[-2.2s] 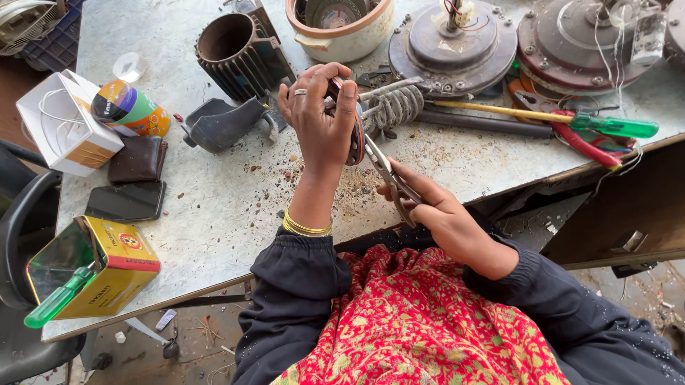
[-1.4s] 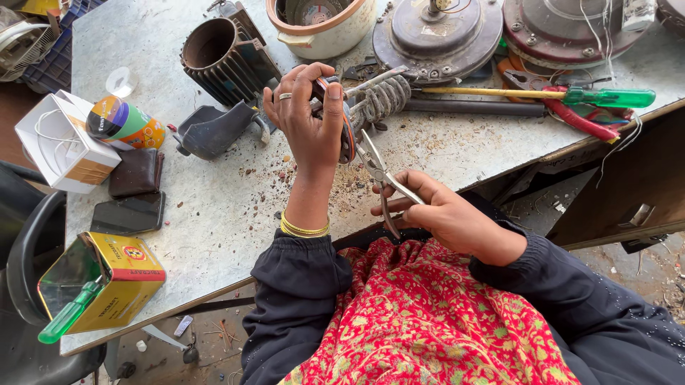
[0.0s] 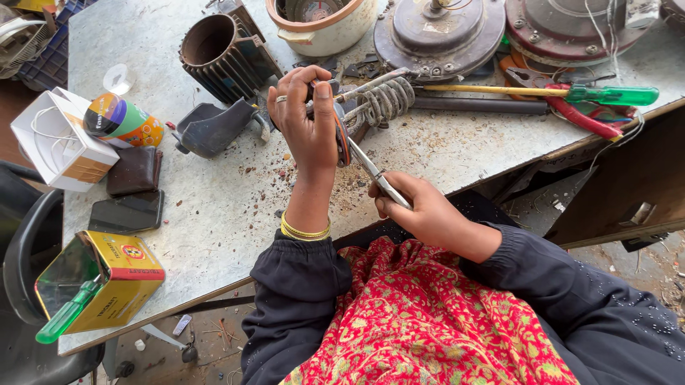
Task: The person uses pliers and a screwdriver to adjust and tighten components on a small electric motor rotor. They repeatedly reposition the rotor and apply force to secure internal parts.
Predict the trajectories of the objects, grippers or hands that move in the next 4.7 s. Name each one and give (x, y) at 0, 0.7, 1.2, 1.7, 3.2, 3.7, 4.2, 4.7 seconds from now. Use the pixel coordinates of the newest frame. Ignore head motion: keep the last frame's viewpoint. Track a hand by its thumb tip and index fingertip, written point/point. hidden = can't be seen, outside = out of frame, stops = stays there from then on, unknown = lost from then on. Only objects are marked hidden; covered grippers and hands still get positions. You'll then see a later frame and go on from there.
coiled heating element with round flange: (353, 112) (354, 114) (375, 126) (355, 118) (343, 119) (344, 115) (335, 115) (330, 115)
silver needle-nose pliers: (379, 178) (369, 164) (392, 143) (396, 163) (399, 166) (410, 152) (451, 146) (451, 146)
left hand: (324, 84)/(329, 80) (299, 87)/(322, 68) (342, 93)/(339, 81) (357, 130)/(320, 88) (347, 130)/(316, 76) (369, 152)/(317, 74) (362, 160)/(318, 73) (345, 145)/(303, 66)
right hand: (380, 204)/(373, 194) (383, 187)/(375, 171) (399, 168)/(393, 155) (408, 193)/(400, 183) (403, 185)/(388, 175) (413, 164)/(416, 142) (357, 133)/(347, 117) (354, 136)/(347, 119)

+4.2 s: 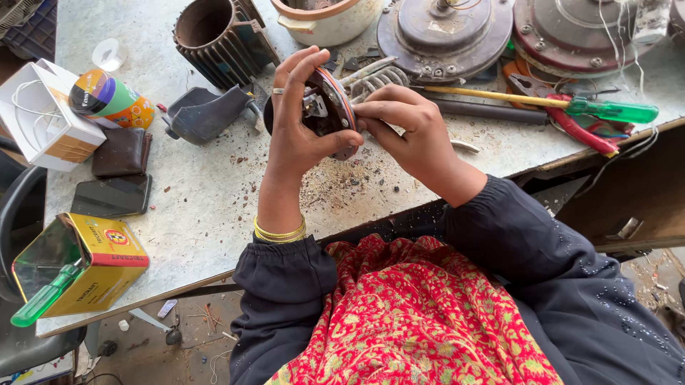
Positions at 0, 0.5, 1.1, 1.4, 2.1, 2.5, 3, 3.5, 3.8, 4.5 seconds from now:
coiled heating element with round flange: (340, 103) (336, 103) (346, 101) (344, 99) (348, 98) (346, 99) (345, 96) (341, 87) (338, 84) (331, 83)
red-handled combination pliers: (564, 119) (564, 119) (564, 119) (564, 119) (564, 119) (564, 119) (564, 119) (564, 119) (564, 119) (568, 103)
long green-handled screwdriver with yellow shaft: (551, 103) (551, 103) (551, 103) (551, 103) (551, 103) (551, 103) (551, 103) (551, 103) (550, 99) (534, 108)
left hand: (366, 151)/(326, 57) (350, 135)/(311, 49) (347, 121)/(336, 107) (344, 121)/(337, 112) (344, 119)/(339, 112) (355, 130)/(334, 117) (375, 136)/(329, 77) (345, 110)/(309, 46) (337, 98)/(313, 53) (336, 96)/(305, 58)
right hand: (363, 123)/(353, 106) (359, 126)/(353, 108) (364, 115)/(357, 100) (361, 117)/(358, 102) (361, 114)/(358, 98) (356, 121)/(354, 105) (358, 120)/(356, 103) (446, 143)/(442, 128) (595, 102)/(587, 94) (594, 99)/(599, 77)

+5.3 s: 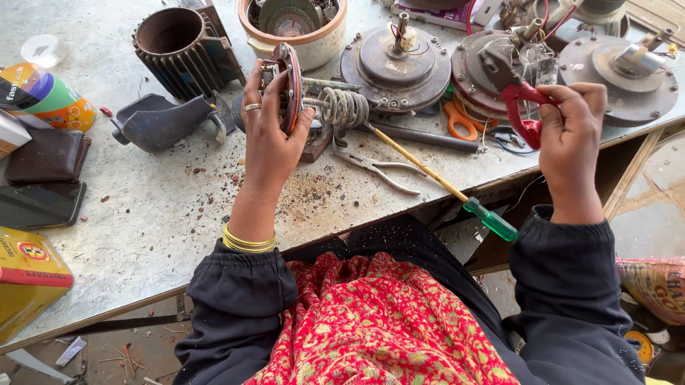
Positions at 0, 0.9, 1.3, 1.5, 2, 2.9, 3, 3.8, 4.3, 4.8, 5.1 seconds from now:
coiled heating element with round flange: (305, 98) (317, 101) (319, 107) (319, 108) (318, 109) (305, 116) (306, 121) (300, 138) (285, 144) (365, 74) (377, 95)
red-handled combination pliers: (518, 98) (370, 159) (365, 172) (365, 171) (360, 179) (336, 185) (340, 199) (310, 232) (303, 241) (303, 237) (297, 259)
left hand: (311, 114)/(285, 74) (307, 119)/(299, 96) (302, 111)/(300, 98) (304, 113)/(302, 101) (309, 115)/(305, 105) (284, 184)/(298, 171) (287, 187)/(310, 175) (318, 189)/(334, 194) (329, 190)/(345, 193) (360, 202)/(367, 179) (361, 217)/(371, 209)
right hand: (546, 109)/(541, 97) (374, 173)/(332, 172) (375, 182)/(337, 188) (376, 182)/(334, 188) (377, 188)/(326, 191) (366, 186)/(326, 180) (374, 199)/(333, 192) (360, 209)/(365, 213) (263, 121)/(264, 70) (414, 40)/(399, 26) (433, 72)/(408, 66)

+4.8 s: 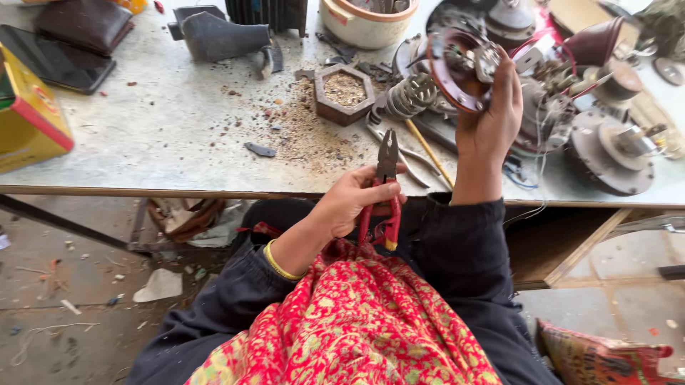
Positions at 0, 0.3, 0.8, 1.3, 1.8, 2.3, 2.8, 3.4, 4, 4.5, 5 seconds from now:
coiled heating element with round flange: (449, 75) (449, 99) (417, 142) (409, 149) (394, 155) (395, 142) (402, 131) (409, 140) (389, 162) (367, 153) (376, 154)
red-handled combination pliers: (385, 184) (392, 201) (378, 228) (384, 229) (383, 233) (387, 234) (395, 223) (393, 232) (380, 229) (366, 227) (372, 226)
long green-handled screwdriver with yellow shaft: (430, 153) (430, 153) (430, 153) (430, 153) (430, 153) (430, 153) (430, 153) (430, 153) (430, 153) (503, 171) (561, 186)
left hand: (395, 186)/(404, 170) (393, 200)/(400, 198) (381, 236)/(394, 221) (393, 248)/(398, 223) (394, 260)/(403, 226) (391, 248)/(405, 212) (396, 238)/(411, 208) (397, 225)/(409, 220) (388, 229)/(395, 237) (369, 230)/(385, 232) (378, 229)/(393, 232)
right hand: (514, 64)/(499, 49) (515, 99)/(489, 85) (475, 151)/(454, 131) (441, 169)/(446, 140) (403, 169)/(431, 165) (411, 173)/(453, 142) (457, 141)/(444, 118) (459, 161)/(443, 134) (437, 176)/(437, 139) (427, 188)/(438, 149) (565, 256)/(570, 224)

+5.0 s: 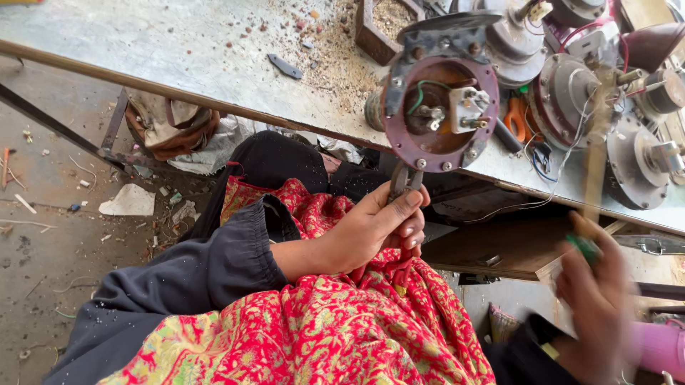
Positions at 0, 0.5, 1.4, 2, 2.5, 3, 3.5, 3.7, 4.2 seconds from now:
coiled heating element with round flange: (433, 107) (451, 126) (453, 136) (456, 140) (456, 144) (460, 156) (457, 145) (466, 143) (505, 97)
red-handled combination pliers: (404, 190) (422, 200) (422, 196) (423, 195) (421, 197) (414, 199) (424, 198) (433, 196) (439, 184)
long green-handled screwdriver with yellow shaft: (592, 192) (562, 323) (573, 324) (584, 322) (600, 317) (553, 311) (545, 326) (560, 321) (554, 285)
left hand: (412, 196)/(425, 202) (436, 209)/(436, 215) (435, 212)/(433, 215) (435, 212)/(434, 212) (431, 212)/(426, 207) (416, 217)/(414, 209) (430, 216)/(429, 208) (437, 215)/(436, 209) (446, 202)/(446, 197)
right hand: (574, 262)/(585, 233) outside/(616, 376) outside outside outside/(660, 372) outside/(615, 357) outside/(603, 377) outside/(580, 378) (548, 360)/(543, 331)

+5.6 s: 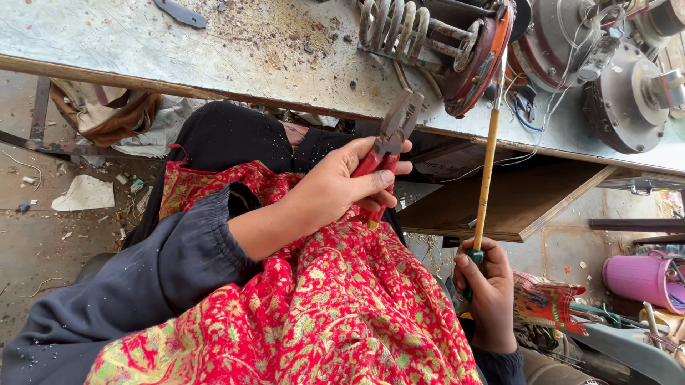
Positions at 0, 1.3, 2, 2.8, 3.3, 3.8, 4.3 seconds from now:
coiled heating element with round flange: (460, 48) (460, 48) (460, 48) (430, 32) (442, 38) (440, 52) (440, 58)
red-handled combination pliers: (383, 152) (399, 141) (413, 121) (413, 128) (413, 131) (401, 143) (396, 152)
long green-handled screwdriver with yellow shaft: (485, 192) (489, 196) (557, 22) outside outside (555, 1) (485, 211)
left hand: (389, 174)/(404, 147) (404, 158)/(415, 139) (415, 144)/(418, 129) (412, 169)/(407, 93) (417, 150)/(412, 94) (419, 157)/(419, 138) (405, 172)/(417, 148)
right hand: (463, 258)/(467, 245) (477, 263)/(478, 245) (508, 96)/(527, 73) (465, 36)/(475, 13) (460, 49)/(471, 27) (501, 82)/(500, 61) (504, 288)/(508, 251)

